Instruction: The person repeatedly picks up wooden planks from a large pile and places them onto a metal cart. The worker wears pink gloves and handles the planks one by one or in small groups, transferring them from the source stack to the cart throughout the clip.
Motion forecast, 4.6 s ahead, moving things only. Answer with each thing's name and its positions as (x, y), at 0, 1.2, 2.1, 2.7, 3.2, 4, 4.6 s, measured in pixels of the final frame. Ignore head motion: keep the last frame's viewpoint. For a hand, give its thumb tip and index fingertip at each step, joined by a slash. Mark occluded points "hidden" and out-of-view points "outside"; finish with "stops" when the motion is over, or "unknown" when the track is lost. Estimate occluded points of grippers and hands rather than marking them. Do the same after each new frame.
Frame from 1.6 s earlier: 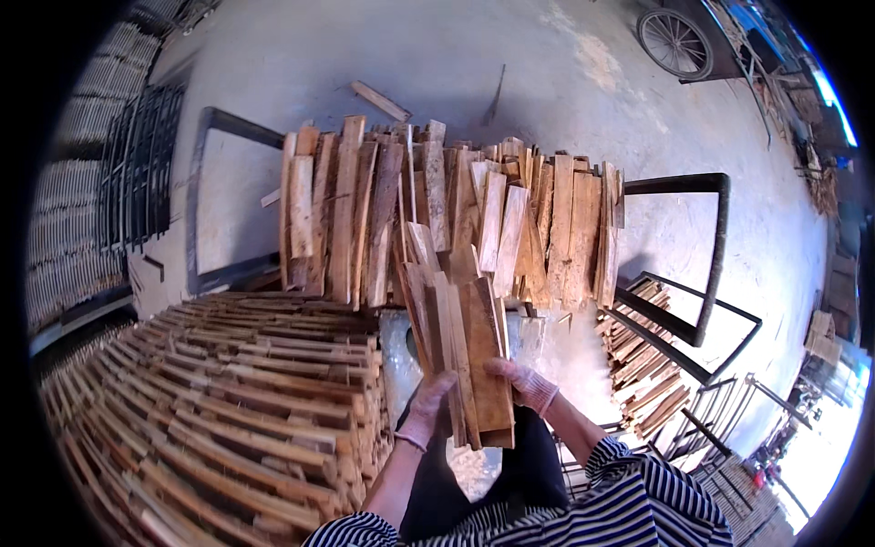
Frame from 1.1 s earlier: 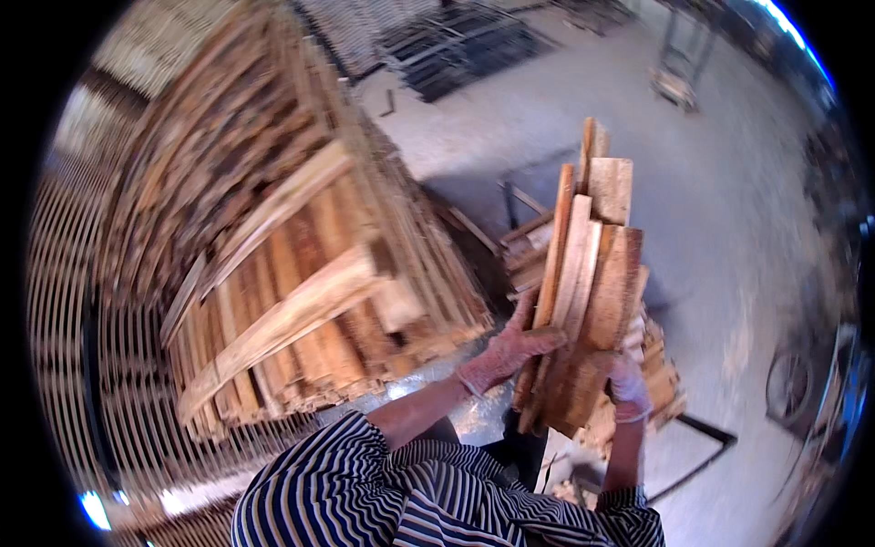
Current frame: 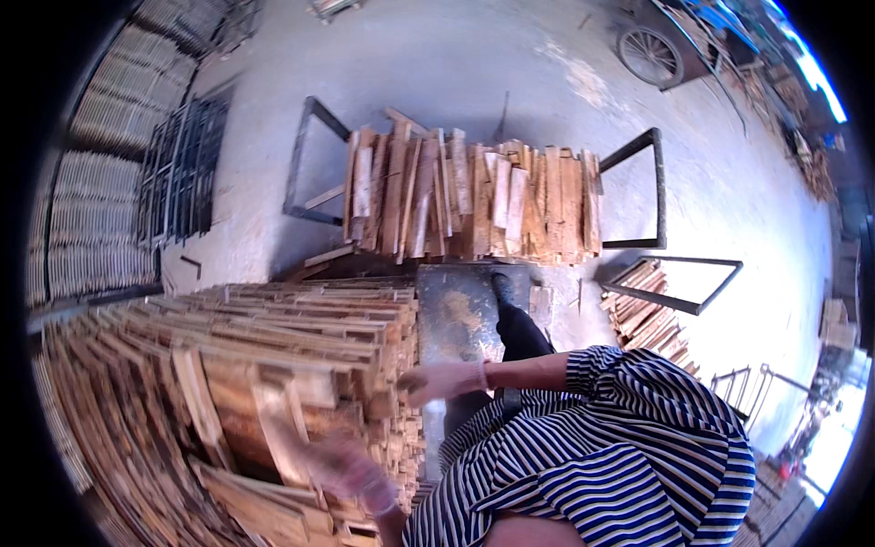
bundle of reddish wooden planks: (500, 198) (500, 202) (511, 209) (486, 264) (388, 216) (292, 508) (264, 518)
left hand: (318, 433)/(277, 420) (505, 217)/(489, 223) (508, 218)/(496, 216) (484, 273)/(477, 275) (447, 263)/(405, 259) (298, 546)/(295, 510) outside
right hand: (411, 403)/(397, 389) (513, 215)/(529, 213) (526, 224)/(510, 226) (501, 275)/(493, 283) (471, 233)/(448, 214) (294, 524)/(262, 448) outside

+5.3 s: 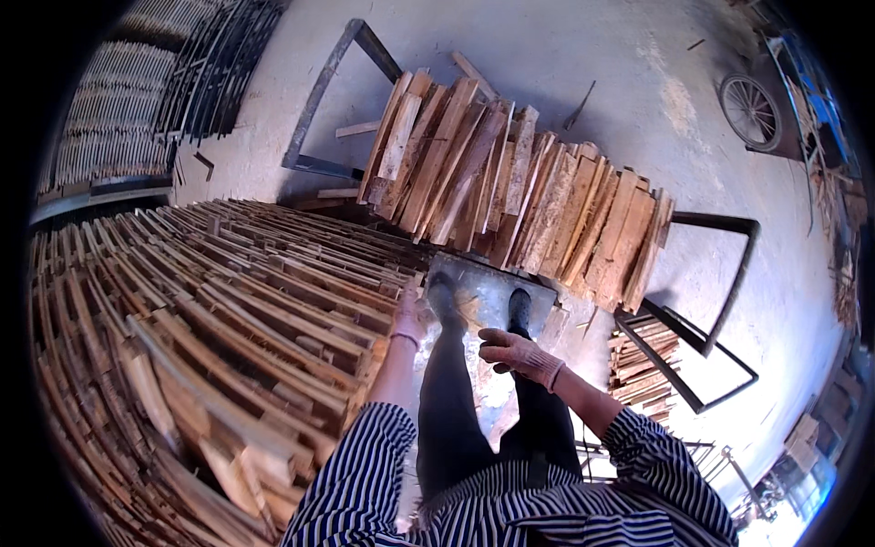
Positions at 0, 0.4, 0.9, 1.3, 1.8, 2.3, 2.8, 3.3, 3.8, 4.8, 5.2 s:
bundle of long wooden planks: (458, 164) (458, 164) (456, 170) (486, 174) (470, 175) (482, 181) (479, 171) (489, 193) (501, 255) (164, 451) (233, 509)
left hand: (410, 278)/(420, 289) (402, 221)/(409, 234) (424, 224)/(437, 227) (465, 256)/(467, 255) (441, 236)/(437, 240) (430, 250)/(431, 249) (450, 186)/(442, 185) (466, 201)/(464, 213) (485, 251)/(477, 256) (214, 530)/(192, 490) (203, 522)/(189, 512)
right hand: (479, 354)/(479, 338) (457, 243)/(472, 229) (460, 205)/(476, 209) (508, 207)/(499, 214) (494, 200)/(484, 207) (493, 214)/(487, 213) (462, 204)/(478, 201) (500, 235)/(489, 239) (517, 284)/(496, 293) (224, 453)/(220, 437) (174, 462)/(151, 442)

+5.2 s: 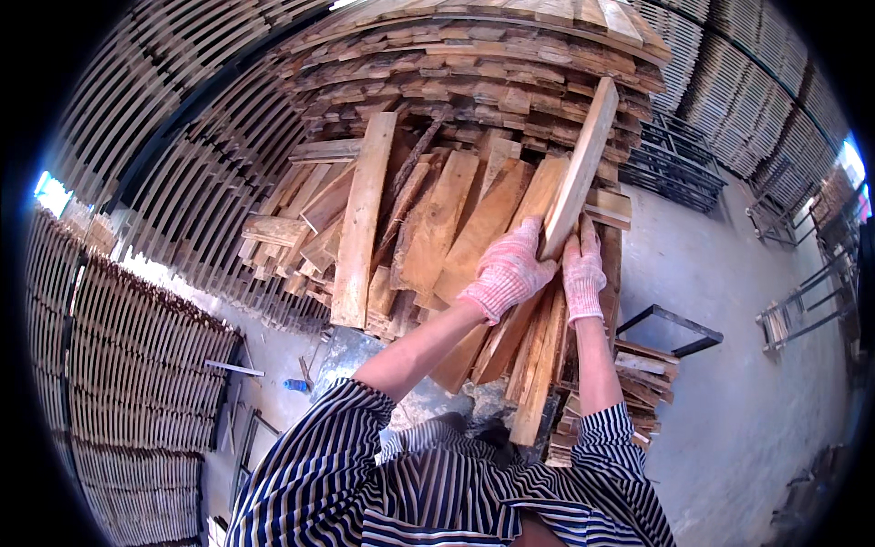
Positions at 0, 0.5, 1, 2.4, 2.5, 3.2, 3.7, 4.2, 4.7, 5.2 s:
bundle of long wooden planks: (533, 287) (504, 277) hidden hidden hidden hidden hidden hidden hidden hidden
long pale plank: (580, 167) (384, 268) (260, 102) (305, 188) (313, 194) (277, 205) (273, 196) (269, 197) (271, 196) (266, 174)
short pale plank: hidden hidden hidden hidden hidden (358, 176) (352, 171) (347, 172) (344, 189) (344, 189)
left hand: (546, 258)/(531, 225) (382, 260)/(373, 235) (301, 133)/(301, 117) (352, 166)/(359, 147) (363, 182)/(356, 153) (299, 189)/(288, 175) (299, 176)/(294, 168) (299, 171)/(299, 171) (301, 169)/(296, 162) (348, 180)/(348, 149)
right hand: (570, 232)/(583, 210) (521, 244)/(549, 200) (313, 204)/(352, 125) (318, 234)/(327, 217) (323, 242)/(331, 230) (337, 242)/(335, 231) (330, 244)/(332, 235) (333, 236)/(344, 204) (345, 181)/(377, 149) (452, 218)/(485, 211)

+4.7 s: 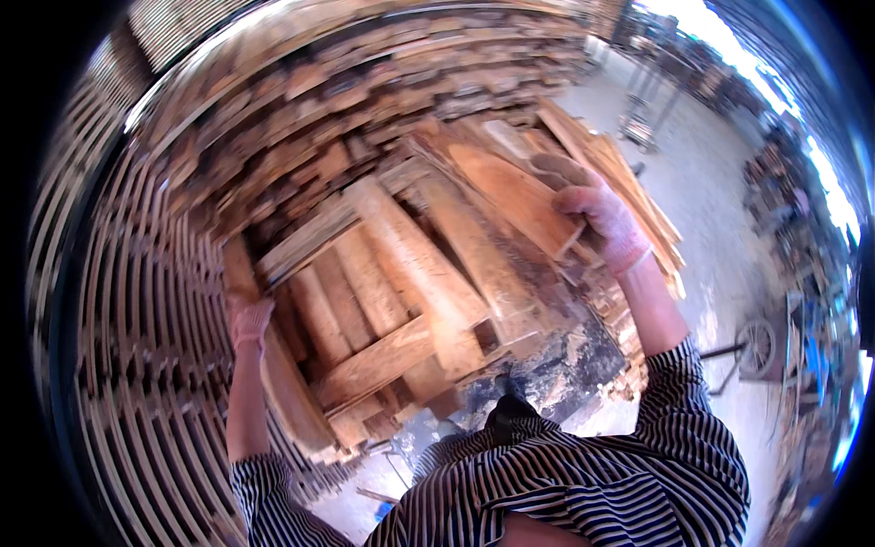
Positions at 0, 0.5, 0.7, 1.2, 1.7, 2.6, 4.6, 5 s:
long pale plank: (269, 353) (285, 322) stops
thin bark-edged stick: (492, 226) (492, 226) (492, 226) (510, 256) (480, 218) (372, 321) (204, 359) hidden
long orange-brown plank: hidden hidden (633, 190) (654, 190) (527, 227) (480, 263) (341, 402) (341, 402)
short pale plank: (417, 253) (417, 253) (417, 253) (417, 253) (417, 253) (417, 253) (326, 291) (294, 314)
left hand: (271, 298)/(256, 296) (423, 242)/(378, 212) (471, 206)/(428, 188) (478, 179)/(443, 190) (334, 181)/(334, 172) (297, 273)/(307, 277) (224, 392)/(219, 389) (288, 344)/(287, 332)
right hand: (565, 206)/(544, 163) (595, 199)/(607, 180) (638, 227)/(642, 218) (670, 219)/(659, 185) (566, 282)/(548, 228) (502, 289)/(478, 237) (336, 294)/(347, 250) (308, 297)/(316, 266)

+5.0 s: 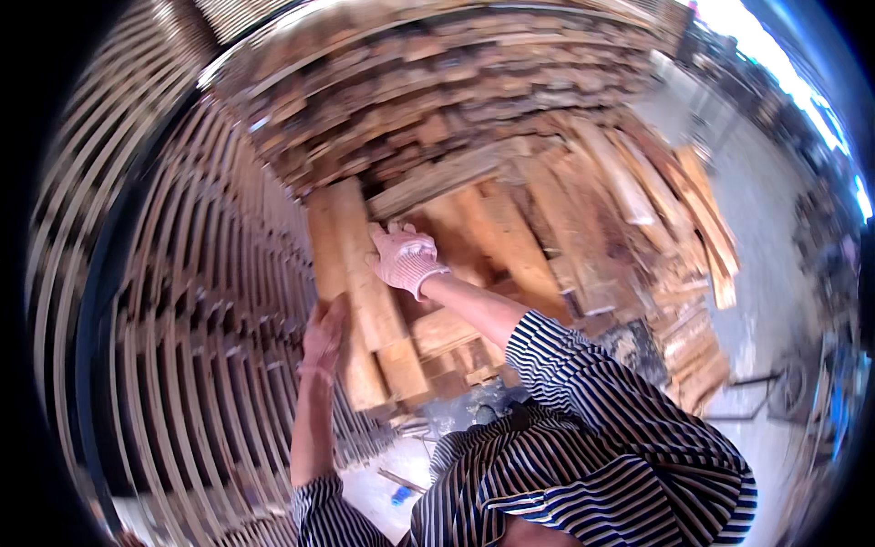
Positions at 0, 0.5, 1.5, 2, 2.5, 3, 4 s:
short pale plank: (366, 267) (382, 244) (382, 244) (382, 244) (382, 244) (382, 244) hidden
short yellow-brown planks: (520, 253) (534, 242) (558, 238) (370, 292) (364, 310) (359, 308) (340, 318)
long reddish plank: (677, 185) (677, 185) (677, 199) (493, 272) (421, 285) (421, 285) hidden
short golden plank: hidden hidden (581, 189) (581, 189) (576, 175) (428, 268) (405, 280)
left hand: (342, 307)/(339, 297) (324, 306)/(304, 293) (540, 198)/(530, 199) (333, 241)/(364, 234) (328, 272)/(349, 266) (305, 273)/(335, 261) (290, 292)/(304, 276)
right hand: (371, 258)/(381, 230) (491, 234)/(500, 187) (657, 170)/(658, 138) (453, 246)/(455, 206) (562, 189)/(585, 151) (416, 278)/(429, 250) (588, 215)/(597, 191)

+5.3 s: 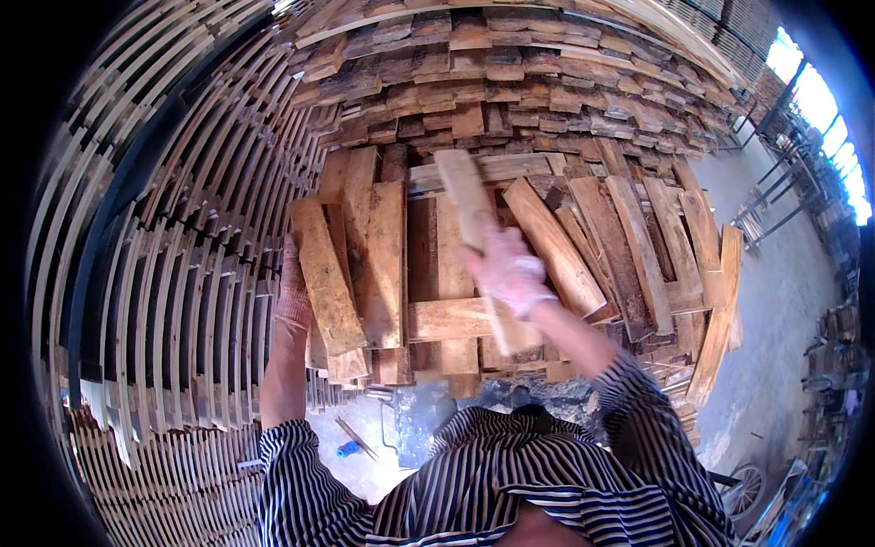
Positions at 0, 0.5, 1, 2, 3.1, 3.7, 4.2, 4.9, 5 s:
short yellow-brown planks: (325, 278) (327, 275) (326, 275) (328, 275) (336, 275) (385, 302) (453, 257) (474, 258) (474, 258)
light tan plank: (481, 249) (427, 245) (427, 245) (427, 245) (427, 245) hidden hidden hidden hidden
short orange plank: (554, 246) (543, 234) (487, 231) (584, 267) stops
short whitish plank: (673, 235) (673, 235) (673, 235) (645, 221) (420, 207) (420, 207) (420, 207) hidden hidden
long dark brown plank: (611, 257) (611, 257) (611, 257) hidden (581, 271) (462, 244) (462, 244) hidden hidden
left hand: (290, 239)/(325, 233) (295, 231)/(335, 228) (302, 233)/(339, 231) (302, 218)/(324, 213) (305, 225)/(327, 222) (366, 217)/(386, 218) (365, 215)/(382, 220) (357, 204)/(340, 179) (374, 215)/(355, 185)
right hand: (462, 253)/(486, 217) (548, 252)/(559, 221) (481, 248)/(502, 214) (637, 244)/(647, 231) (567, 284)/(593, 237) (369, 308)/(397, 244) (443, 264)/(457, 231) (693, 260)/(719, 246) (690, 262)/(714, 247)

